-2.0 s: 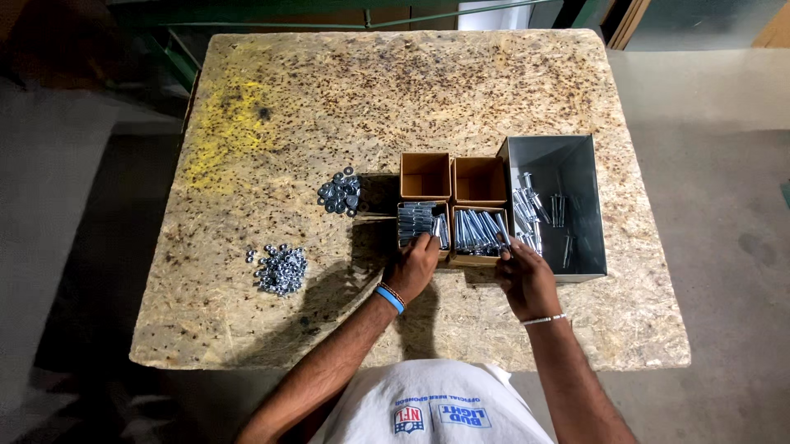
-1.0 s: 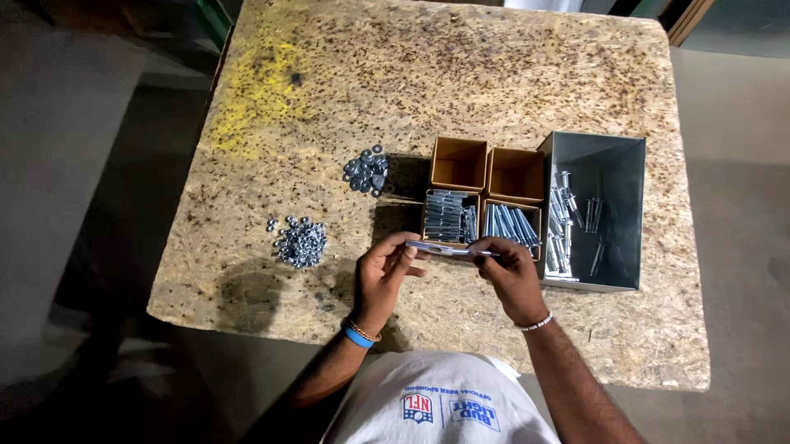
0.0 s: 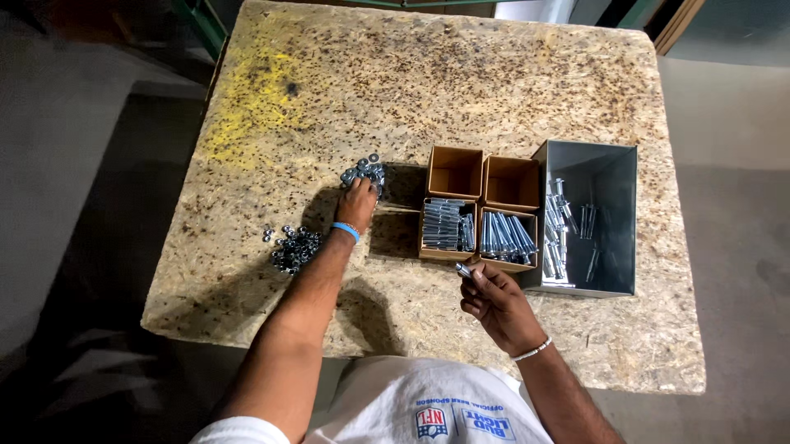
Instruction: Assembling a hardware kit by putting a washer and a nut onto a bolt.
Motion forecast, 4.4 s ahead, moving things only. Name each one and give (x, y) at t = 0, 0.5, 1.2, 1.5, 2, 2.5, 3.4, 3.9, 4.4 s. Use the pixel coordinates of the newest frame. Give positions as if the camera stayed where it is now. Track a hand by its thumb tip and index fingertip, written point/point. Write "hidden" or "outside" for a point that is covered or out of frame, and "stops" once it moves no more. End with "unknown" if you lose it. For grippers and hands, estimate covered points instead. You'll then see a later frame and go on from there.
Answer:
long steel bolt: (470, 276) (454, 270) (430, 279) (428, 281) (429, 282) (434, 288) (438, 286) (439, 280) (440, 280)
steel anchor sleeve: (467, 273) (450, 267) (429, 278) (427, 280) (426, 281) (428, 288) (433, 284) (434, 279) (435, 278)
flat steel washer: hidden (423, 241) (421, 272) (421, 274) (418, 279) (418, 285) (424, 281) stops
small hex nut: hidden hidden hidden hidden (372, 269) (411, 287) (419, 282) stops
left hand: (370, 197)/(371, 191) (423, 249)/(426, 247) (306, 272)/(306, 266) (294, 268)/(281, 265) (367, 273)/(363, 255) (410, 295)/(415, 278) (422, 288)/(423, 259) (411, 278)/(415, 268) (402, 276)/(428, 276)
right hand: (474, 272)/(469, 276) (459, 266)/(457, 275) (434, 274)/(429, 281) (434, 277)/(428, 283) (433, 279)/(432, 286) (435, 285)/(433, 290) (440, 281)/(436, 286) (442, 278)/(437, 281) (442, 276)/(438, 279)

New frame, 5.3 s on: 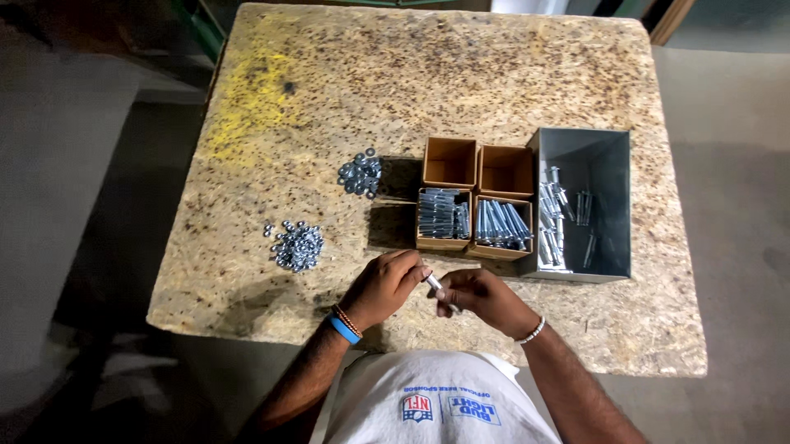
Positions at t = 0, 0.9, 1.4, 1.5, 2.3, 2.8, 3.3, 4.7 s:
long steel bolt: (441, 291) (562, 200) hidden hidden hidden hidden hidden hidden
steel anchor sleeve: (436, 285) (560, 200) hidden hidden hidden hidden hidden hidden
long steel bolt: hidden hidden (542, 242) (542, 240) (543, 208) (507, 236) (461, 253) (450, 264)
steel anchor sleeve: hidden hidden hidden hidden (430, 226) (438, 234) (429, 257) (448, 262)
left hand: (425, 265)/(415, 280) (403, 254)/(406, 260) (416, 258)/(415, 265) (419, 255)/(417, 263) (431, 237)/(428, 222) (427, 238)/(428, 232) (423, 262)/(424, 255) (398, 205)/(393, 209)
right hand: (435, 289)/(439, 300) (555, 205)/(562, 198) (527, 241)/(535, 232) (527, 240)/(534, 235) (556, 223)/(550, 222) (513, 234)/(511, 237) (471, 242)/(474, 250) (450, 252)/(445, 265)

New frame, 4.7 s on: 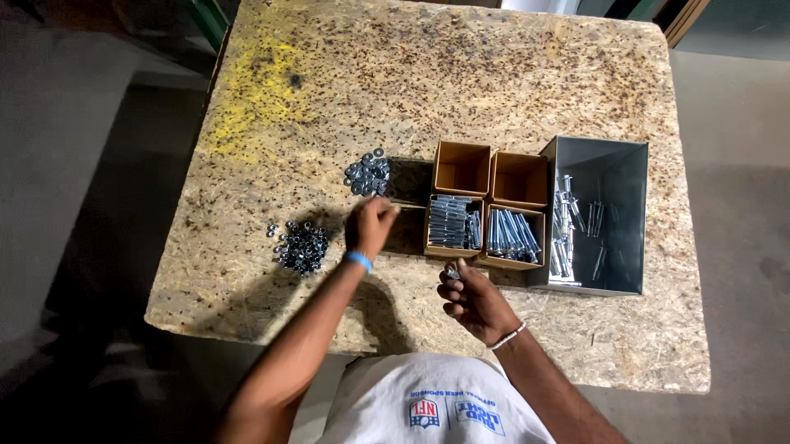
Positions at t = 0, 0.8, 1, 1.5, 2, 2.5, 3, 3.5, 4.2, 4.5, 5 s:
long steel bolt: (456, 275) (452, 277) (444, 276) (427, 279) (416, 281) (417, 283) (430, 280) (436, 284) (437, 283) (441, 281) (443, 278)
steel anchor sleeve: (453, 273) (450, 274) (441, 273) (426, 278) (417, 282) (417, 284) (426, 279) (432, 283) stops
flat steel washer: hidden (387, 202) (421, 243) (416, 275) (411, 275) (412, 278) (418, 276) stops
left hand: (403, 210)/(397, 213) (388, 209)/(390, 211) (417, 251)/(419, 251) (411, 285)/(419, 273) (317, 274)/(314, 261) (316, 272)/(312, 270) (416, 288)/(413, 273) (426, 290)/(418, 277) stops
right hand: (455, 262)/(450, 275) (456, 272)/(456, 279) (449, 270)/(450, 283) (430, 272)/(432, 286) (421, 272)/(415, 282) (422, 276)/(418, 282) (433, 272)/(436, 281) (438, 277)/(443, 285) (440, 279)/(443, 284) (441, 276)/(442, 280) (443, 275)/(444, 275)

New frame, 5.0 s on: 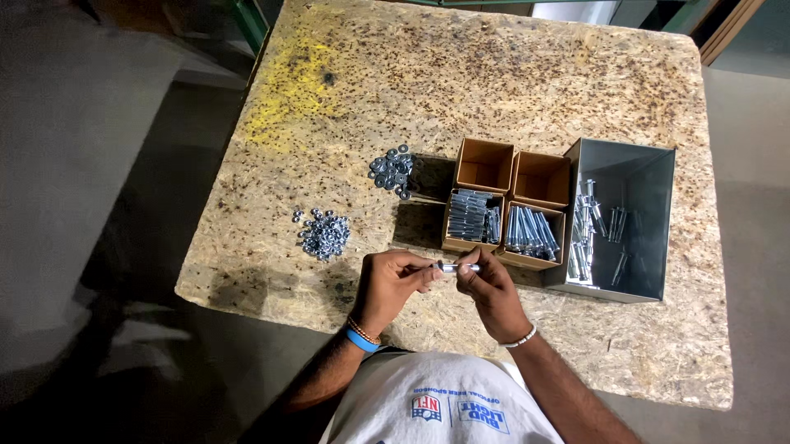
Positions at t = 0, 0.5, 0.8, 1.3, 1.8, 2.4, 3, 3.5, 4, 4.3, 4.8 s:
long steel bolt: (460, 268) (457, 265) (458, 269) (459, 272) (461, 266) (473, 271) (557, 249) (613, 220) hidden hidden hidden
steel anchor sleeve: (452, 268) (449, 265) (448, 270) (449, 273) (453, 266) (465, 269) (552, 248) (611, 223) hidden hidden hidden
left hand: (441, 272)/(436, 263) (435, 267)/(432, 259) (438, 277)/(425, 280) (434, 269)/(425, 293) (418, 265)/(439, 263) (450, 269)/(444, 278) (463, 258)/(459, 265) (458, 262)/(451, 271) (451, 263)/(441, 275) (459, 261)/(446, 271) (487, 254)/(483, 238)
right hand: (461, 265)/(462, 266) (461, 262)/(461, 265) (462, 266)/(461, 268) (461, 272)/(461, 273) (464, 262)/(466, 266) (475, 268)/(476, 269) (547, 247)/(538, 248) (591, 230)/(595, 227) (550, 250)/(557, 247) (550, 252)/(555, 247) (591, 235)/(584, 236)

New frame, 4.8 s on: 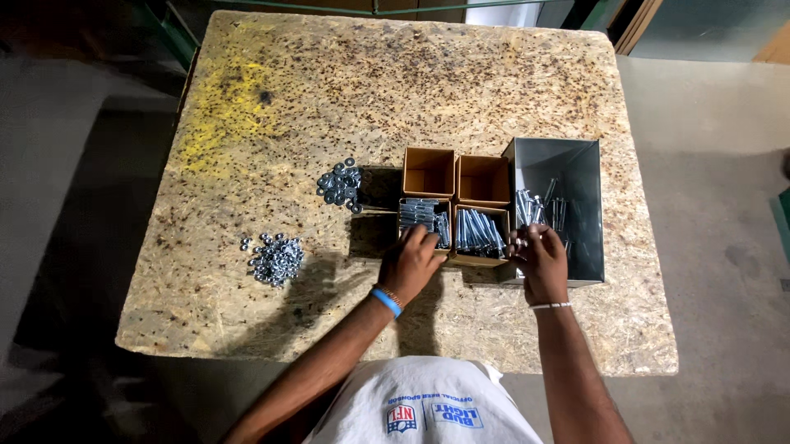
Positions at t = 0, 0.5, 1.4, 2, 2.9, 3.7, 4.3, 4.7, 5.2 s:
long steel bolt: (518, 242) (515, 241) (455, 263) (430, 274) (432, 274) (400, 293) stops
steel anchor sleeve: hidden hidden (404, 265) (422, 269) (431, 273) (400, 293) stops
flat steel washer: hidden hidden hidden hidden (395, 233) (395, 286) stops
left hand: (441, 258)/(436, 243) (451, 244)/(440, 243) (385, 270)/(394, 262) (374, 224)/(370, 225) (394, 235)/(393, 235) (362, 296)/(357, 281) (298, 276)/(293, 275) stops
right hand: (534, 228)/(528, 230) (522, 253)/(515, 246) (457, 256)/(464, 266) (430, 278)/(415, 270) (437, 271)/(429, 273) (406, 286)/(401, 292) stops

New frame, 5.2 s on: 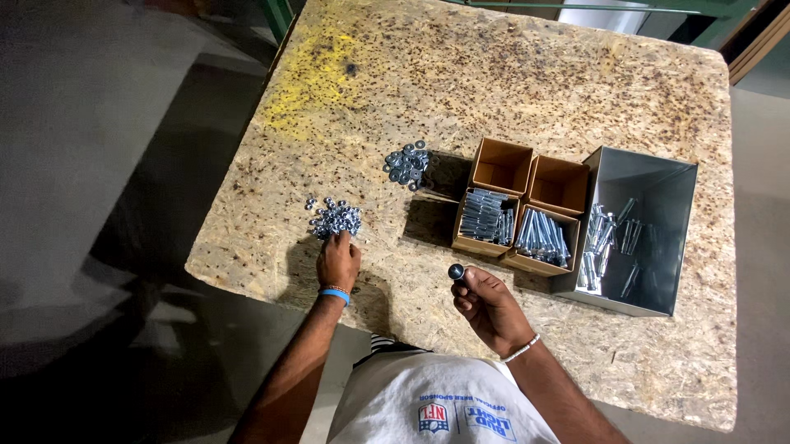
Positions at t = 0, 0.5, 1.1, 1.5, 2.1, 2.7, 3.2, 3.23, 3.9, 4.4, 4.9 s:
long steel bolt: (459, 277) (466, 273) (474, 276) (475, 278) (474, 270) (485, 271) (555, 252) (575, 244) hidden hidden hidden
steel anchor sleeve: (459, 279) (462, 272) (467, 274) (468, 276) (468, 268) (478, 269) (552, 251) (573, 241) hidden hidden hidden
small hex nut: hidden (443, 270) (451, 271) (452, 274) (455, 264) (459, 262) hidden hidden hidden hidden hidden
long steel bolt: hidden hidden hidden hidden hidden hidden hidden hidden hidden (547, 250) (578, 236)
left hand: (352, 246)/(350, 243) (444, 278)/(433, 262) (450, 274)/(454, 263) (453, 272)/(456, 263) (438, 269)/(463, 256) (464, 265)/(457, 269) (476, 257)/(473, 252) (474, 256)/(471, 252) (457, 269)/(456, 271) (466, 271)/(462, 279) (468, 267)/(464, 272)
right hand: (467, 273)/(461, 279) (466, 269)/(459, 270) (465, 275)/(464, 272) (466, 279)/(469, 276) (465, 272)/(470, 270) (469, 272)/(472, 266) (555, 270)/(551, 250) (567, 260)/(566, 245) (602, 242)/(616, 242) (534, 256)/(541, 246) (599, 253)/(594, 254)

